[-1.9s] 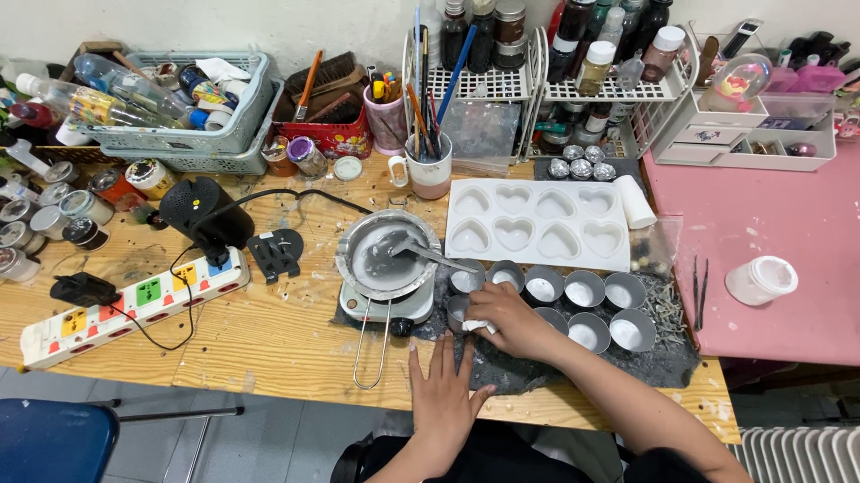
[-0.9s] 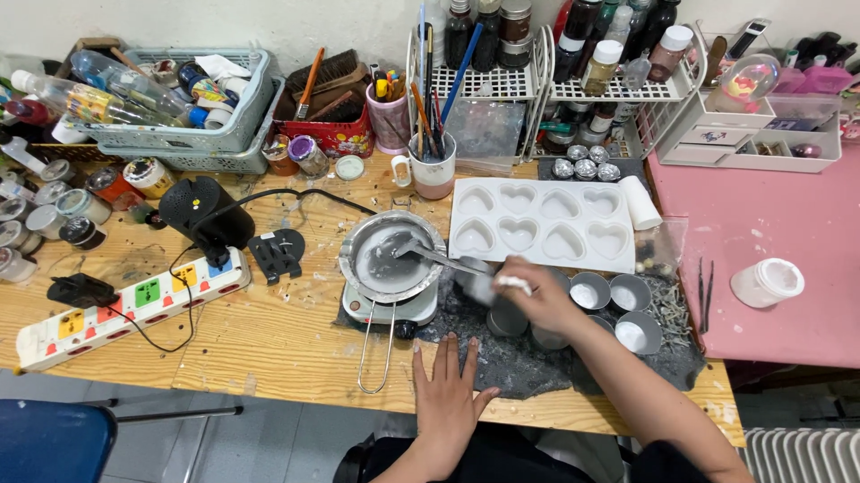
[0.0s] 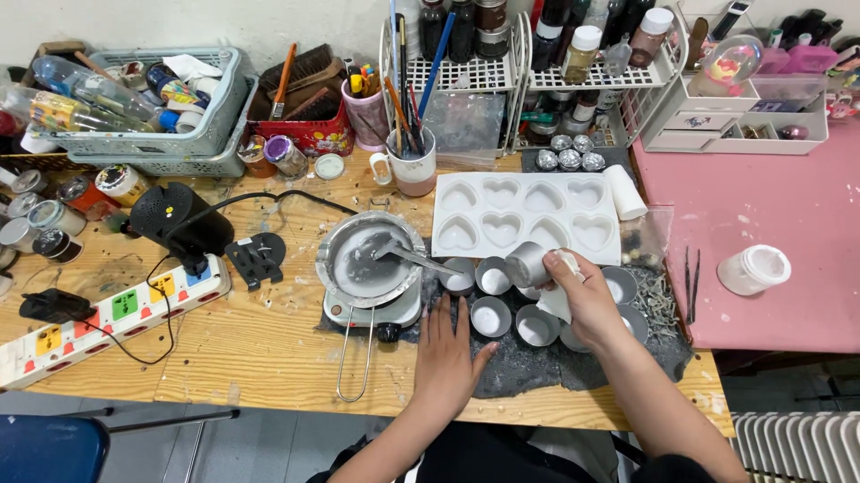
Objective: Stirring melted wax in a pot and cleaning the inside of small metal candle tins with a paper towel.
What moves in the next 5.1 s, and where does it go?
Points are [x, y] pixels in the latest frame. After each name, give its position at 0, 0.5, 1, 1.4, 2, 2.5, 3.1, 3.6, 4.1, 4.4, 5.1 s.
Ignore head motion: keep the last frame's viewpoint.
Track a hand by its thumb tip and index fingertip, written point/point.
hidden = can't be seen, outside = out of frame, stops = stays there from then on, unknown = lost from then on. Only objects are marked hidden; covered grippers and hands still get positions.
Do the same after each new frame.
white paper towel: [559, 284] [568, 284] [591, 275] [578, 269] [552, 288] [557, 293] [564, 300] [551, 298] [538, 295] [542, 302] [548, 295]
small metal candle tin: [527, 264] [537, 261] [556, 244] [533, 269] [531, 270] [519, 280] [537, 267] [525, 269] [526, 266] [526, 268] [529, 261]
left hand: [496, 343]/[458, 300] [502, 331]/[476, 289] [531, 281]/[508, 241] [523, 268]/[529, 257] [545, 287]/[526, 243] [507, 270]/[517, 284] [543, 288]/[542, 250] [522, 266]/[520, 248] [520, 259]/[533, 240] [531, 268]/[530, 241] [544, 278]/[534, 239]
right hand: [551, 259]/[540, 263] [563, 256]/[549, 262] [570, 266]/[565, 265] [581, 281]/[594, 265] [548, 294]/[535, 278] [540, 304]/[521, 285] [561, 279]/[547, 264] [543, 301]/[535, 290] [551, 293]/[531, 279] [544, 297]/[533, 291] [552, 292]/[541, 272]

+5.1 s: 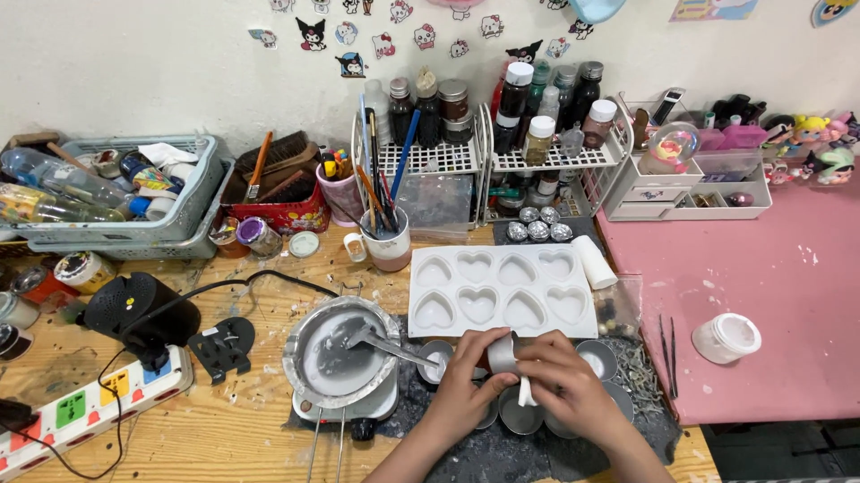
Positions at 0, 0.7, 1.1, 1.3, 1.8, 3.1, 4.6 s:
white paper towel: [525, 389] [543, 393] [525, 353] [520, 350] [546, 387] [478, 391] hidden
small metal candle tin: [503, 354] [509, 364] [505, 366] [504, 364] [507, 368] [422, 408] [420, 401]
small metal candle tin: [435, 362] [435, 362] [435, 362] [435, 362] [435, 362] [435, 362] [492, 355]
left hand: [518, 376]/[506, 331] [521, 392]/[514, 341] [516, 391]/[508, 343] [522, 393]/[502, 333] [517, 401]/[512, 346] [431, 445]/[434, 418] [496, 371]/[493, 331]
right hand: [530, 385]/[516, 364] [536, 376]/[521, 368] [545, 369]/[527, 353] [533, 375]/[518, 355] [544, 376]/[539, 374] [468, 403]/[469, 383] [510, 378]/[502, 360]

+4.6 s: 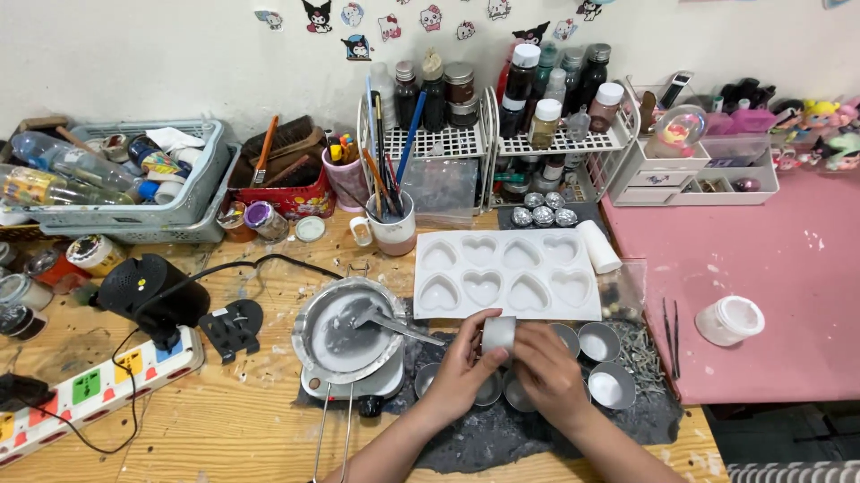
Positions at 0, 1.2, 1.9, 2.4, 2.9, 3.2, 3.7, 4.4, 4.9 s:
white paper towel: hidden hidden [527, 371] [521, 367] [514, 362] [509, 359] [510, 379] [535, 359] [508, 354]
small metal candle tin: [499, 335] [485, 357] [502, 348] [488, 350] [488, 352] [484, 364] [489, 365] [509, 348] [497, 353]
left hand: [503, 350]/[499, 312] [479, 337]/[485, 355] [512, 380]/[504, 326] [489, 351]/[492, 334] [486, 346]/[494, 346] [470, 335]/[484, 368] [487, 351]/[481, 353] [503, 381]/[512, 339] [502, 387]/[503, 326]
right hand: [516, 357]/[509, 340] [509, 385]/[490, 368] [523, 356]/[507, 340] [516, 379]/[502, 371] [516, 378]/[499, 367] [515, 381]/[496, 364] [506, 387]/[499, 369] [535, 335]/[525, 337] [517, 366]/[503, 348]

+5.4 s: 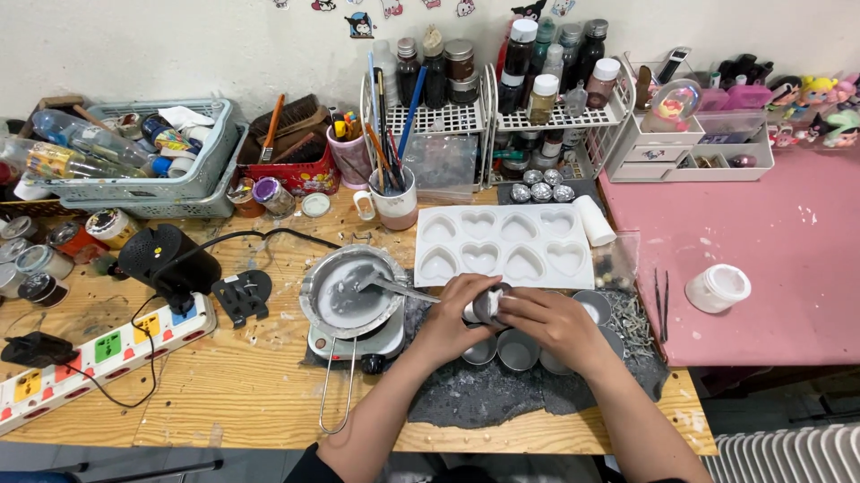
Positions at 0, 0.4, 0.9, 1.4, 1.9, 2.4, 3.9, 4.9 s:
white paper towel: [484, 307] [534, 264] [522, 271] [527, 287] [536, 278] [493, 290] [508, 330] [513, 324]
small metal candle tin: [492, 305] [481, 301] hidden hidden hidden hidden [440, 299] [440, 299]
small metal candle tin: hidden hidden [477, 304] [480, 302] [479, 298] [487, 302] [494, 309] [490, 299]
left hand: [495, 332]/[500, 280] [487, 330]/[479, 274] [460, 315]/[441, 278] [490, 319]/[473, 314] [492, 316]/[476, 271] [505, 323]/[486, 269] [486, 294]/[493, 306] [495, 302]/[493, 281]
right hand: [522, 328]/[503, 313] [553, 286]/[545, 275] [539, 290]/[526, 278] [541, 281]/[528, 269] [551, 274]/[542, 260] [508, 316]/[493, 295] [518, 333]/[498, 325] [518, 325]/[505, 313]

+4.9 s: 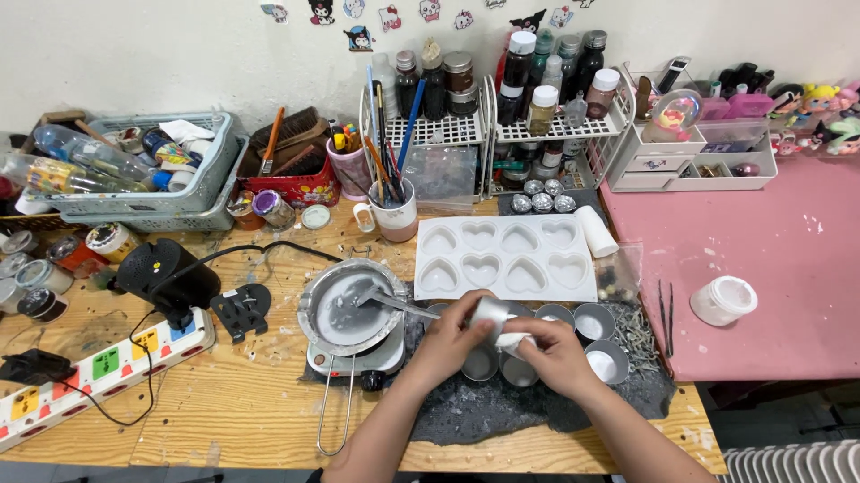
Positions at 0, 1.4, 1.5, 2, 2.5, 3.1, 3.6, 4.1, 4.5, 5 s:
white paper towel: [513, 343] [539, 325] [536, 323] [529, 313] [552, 293] [529, 349] [523, 372] [527, 345] [539, 314] [512, 324]
small metal candle tin: [489, 318] [505, 316] [507, 316] [492, 312] [486, 304] [484, 319] [481, 321] hidden hidden hidden
small metal candle tin: [480, 362] [480, 362] [480, 362] [480, 362] [480, 362] [480, 362] [480, 362] [493, 326] [499, 320] [494, 311]
left hand: [494, 323]/[491, 300] [496, 341]/[507, 307] [492, 332]/[504, 313] [505, 343]/[493, 295] [489, 323]/[474, 291] [480, 326]/[483, 299] [476, 316]/[480, 300] [468, 295]/[511, 309] [483, 308]/[502, 304] [503, 334]/[496, 290]
right hand: [518, 344]/[505, 332] [539, 307]/[521, 307] [539, 303]/[519, 304] [536, 309]/[523, 296] [563, 292]/[556, 281] [501, 354]/[512, 346] [499, 385]/[499, 375] [509, 351]/[500, 343] [549, 322]/[562, 290] [511, 350]/[500, 329]

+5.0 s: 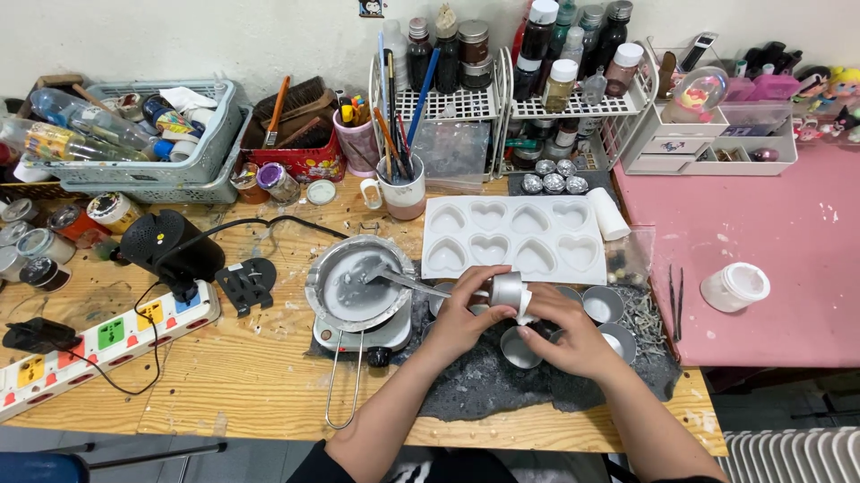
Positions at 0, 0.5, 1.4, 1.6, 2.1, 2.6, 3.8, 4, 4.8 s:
white paper towel: [524, 305] [537, 294] [520, 312] [521, 318] [531, 304] [516, 297] [522, 317] [513, 318] [544, 307]
small metal candle tin: [507, 291] [514, 295] [503, 299] [506, 300] [516, 284] [500, 303] [507, 302] [505, 305] [530, 309]
left hand: [515, 315]/[509, 270] [516, 325]/[521, 282] [494, 297]/[492, 279] [505, 307]/[498, 277] [512, 307]/[506, 263] [494, 296]/[498, 284] [512, 310]/[515, 287] [506, 303]/[516, 294] [518, 332]/[543, 305]
right hand: [523, 331]/[512, 309] [549, 296]/[527, 285] [509, 329]/[507, 314] [528, 311]/[513, 304] [527, 308]/[525, 291] [514, 318]/[509, 314] [523, 324]/[516, 302] [520, 332]/[517, 311] [545, 299]/[530, 289]

